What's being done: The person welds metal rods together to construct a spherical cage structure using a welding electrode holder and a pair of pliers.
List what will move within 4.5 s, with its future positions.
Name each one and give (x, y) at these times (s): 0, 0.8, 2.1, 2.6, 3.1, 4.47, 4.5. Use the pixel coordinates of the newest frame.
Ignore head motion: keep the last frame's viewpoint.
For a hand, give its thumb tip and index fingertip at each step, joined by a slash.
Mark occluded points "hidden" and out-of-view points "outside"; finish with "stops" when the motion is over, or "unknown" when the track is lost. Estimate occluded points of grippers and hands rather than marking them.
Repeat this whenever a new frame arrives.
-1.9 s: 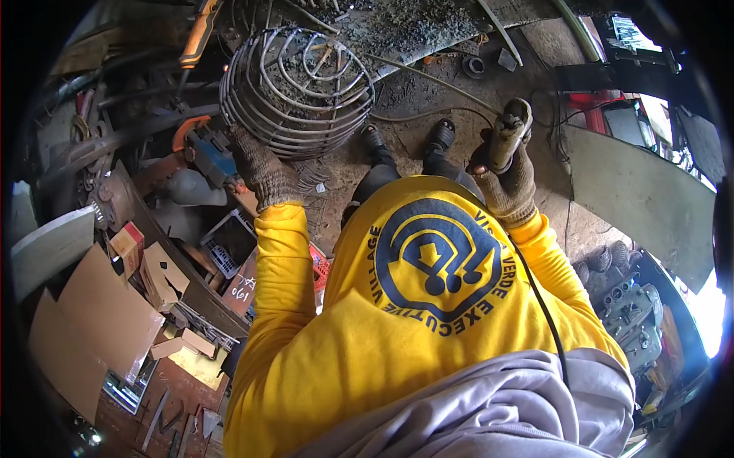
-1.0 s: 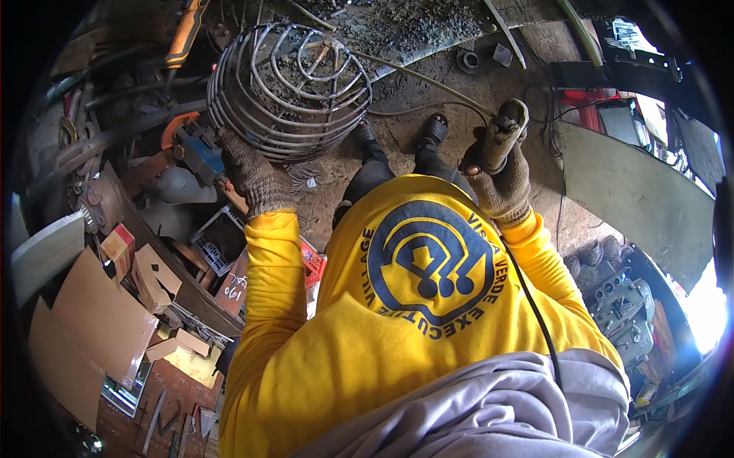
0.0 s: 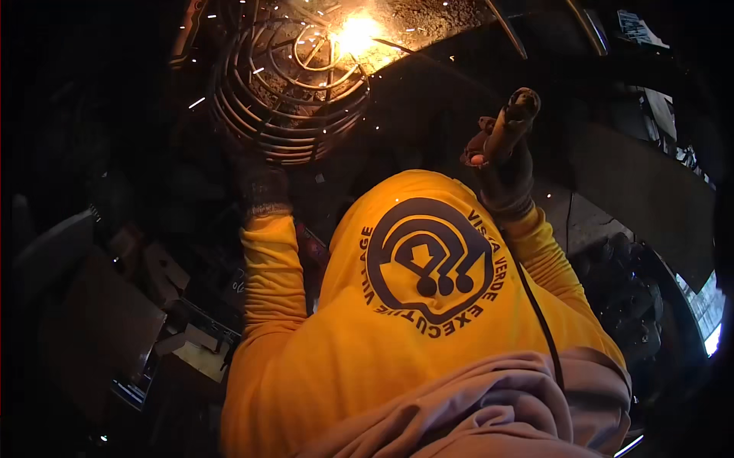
welding electrode holder with rod: (512, 123) (492, 123) (493, 121) (497, 124) (492, 125) (499, 119) (499, 118)
left hand: (220, 134)/(237, 112) (205, 124)/(229, 103) (219, 120)/(225, 105) (211, 123)/(229, 108) stops
right hand: (470, 160)/(484, 119) (459, 159)/(472, 127) (455, 157)/(466, 120) (466, 160)/(477, 128) (460, 160)/(470, 129) (463, 157)/(479, 122) (463, 158)/(478, 124)

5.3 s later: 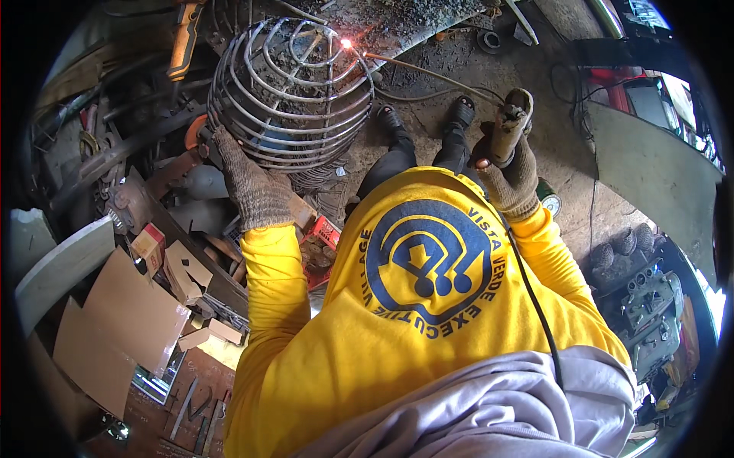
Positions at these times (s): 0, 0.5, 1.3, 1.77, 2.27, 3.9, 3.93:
round metal wire cage: (291, 94) (292, 94) (289, 99) (259, 107) (269, 100) (278, 97) (279, 96)
welding electrode holder with rod: (510, 125) (503, 126) (515, 114) (462, 112) (465, 117) (473, 121) (474, 121)
left hand: (219, 131)/(233, 117) (225, 127)/(239, 116) (215, 130)/(235, 108) (197, 140)/(211, 127) (203, 135)/(215, 123) (200, 129)/(225, 109) (200, 128)/(226, 110)
right hand: (477, 162)/(489, 129) (474, 162)/(485, 126) (478, 154)/(494, 117) (439, 156)/(452, 123) (436, 161)/(453, 127) (445, 162)/(464, 126) (445, 161)/(464, 126)

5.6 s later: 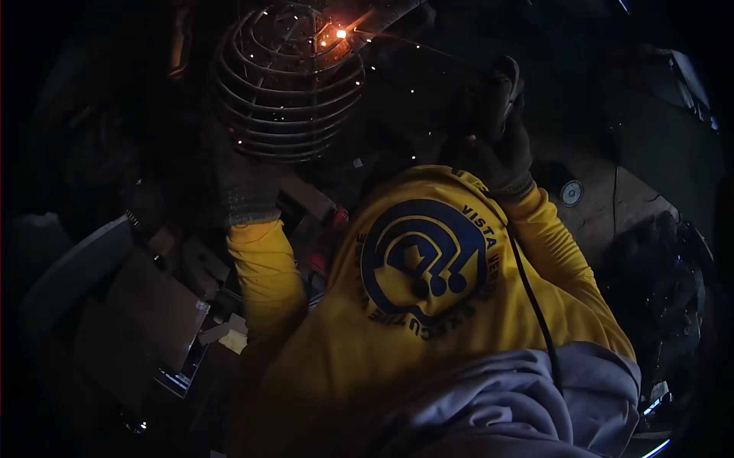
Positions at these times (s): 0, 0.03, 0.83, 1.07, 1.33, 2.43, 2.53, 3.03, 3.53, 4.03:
welding electrode holder with rod: (499, 97) (499, 98) (482, 99) (482, 96) (479, 96) (484, 104) (482, 104) (480, 101) (490, 98) (482, 95)
left hand: (208, 125)/(225, 100) (207, 122)/(229, 98) (203, 126)/(228, 109) (204, 121)/(219, 118) (204, 122)/(224, 109) (206, 128)/(240, 108) (210, 123)/(231, 108) (205, 121)/(225, 101) (214, 123)/(233, 97) (206, 122)/(230, 106)
right hand: (467, 139)/(486, 99) (468, 140)/(488, 100) (454, 140)/(469, 107) (455, 137)/(466, 110) (454, 139)/(462, 104) (456, 144)/(473, 115) (459, 142)/(472, 114) (456, 138)/(464, 111) (464, 135)/(479, 91) (454, 136)/(473, 103)

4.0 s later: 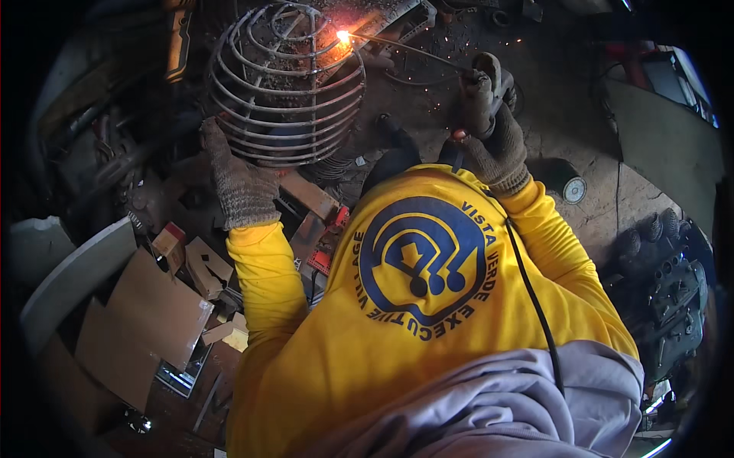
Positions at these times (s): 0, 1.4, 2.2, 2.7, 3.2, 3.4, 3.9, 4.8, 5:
welding electrode holder with rod: (482, 94) (498, 113) (492, 111) (494, 110) (504, 113) (502, 117) (492, 111) stops
left hand: (204, 127)/(229, 109) (197, 135)/(226, 113) (196, 136)/(222, 115) (197, 134)/(224, 114) (198, 131)/(217, 119) (193, 130)/(211, 118) (192, 125)/(210, 115) (188, 124)/(207, 114) (186, 141)/(207, 124)
right hand: (454, 136)/(473, 102) (468, 155)/(484, 122) (462, 154)/(480, 120) (465, 155)/(484, 121) (473, 154)/(489, 122) (472, 156)/(488, 126) (463, 151)/(482, 118) (465, 148)/(479, 115) (466, 145)/(473, 111)

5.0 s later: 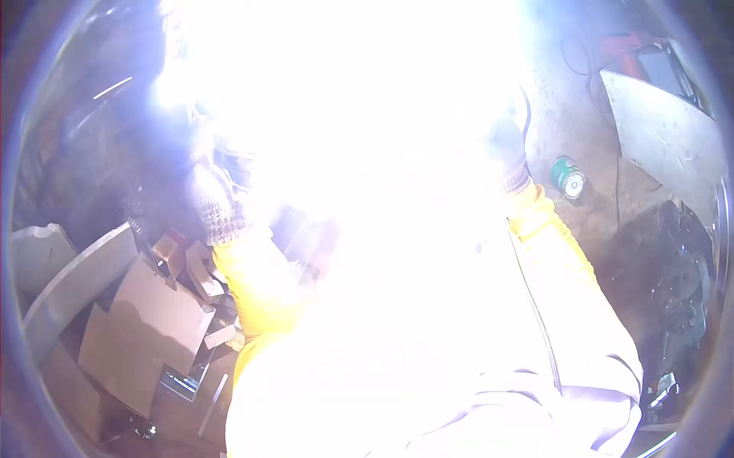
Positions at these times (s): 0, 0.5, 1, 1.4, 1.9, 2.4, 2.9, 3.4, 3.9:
left hand: (192, 138)/(211, 122) (208, 150)/(232, 122) (195, 128)/(215, 112) (196, 127)/(215, 114) (196, 126)/(215, 115) (199, 134)/(208, 119) (197, 138)/(211, 113) (200, 127)/(222, 99) (202, 127)/(220, 109)
right hand: (459, 137)/(465, 105) (462, 133)/(468, 92) (460, 140)/(479, 106) (455, 142)/(472, 109) (454, 142)/(472, 107) (455, 138)/(465, 106) (458, 133)/(465, 88) (461, 134)/(476, 96) (457, 137)/(470, 100)

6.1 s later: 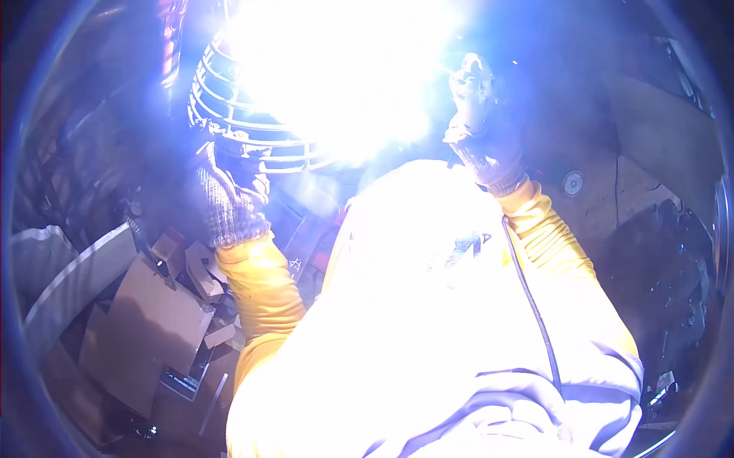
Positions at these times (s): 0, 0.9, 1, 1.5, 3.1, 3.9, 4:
left hand: (193, 133)/(212, 103) (198, 121)/(218, 101) (198, 120)/(218, 102) (198, 118)/(218, 101) (196, 108)/(216, 101) (195, 102)/(204, 87) (185, 99)/(202, 87)
right hand: (453, 132)/(456, 107) (457, 136)/(471, 100) (457, 137)/(471, 100) (451, 139)/(467, 103) (451, 136)/(457, 100) (467, 135)/(473, 97) (466, 135)/(472, 97)

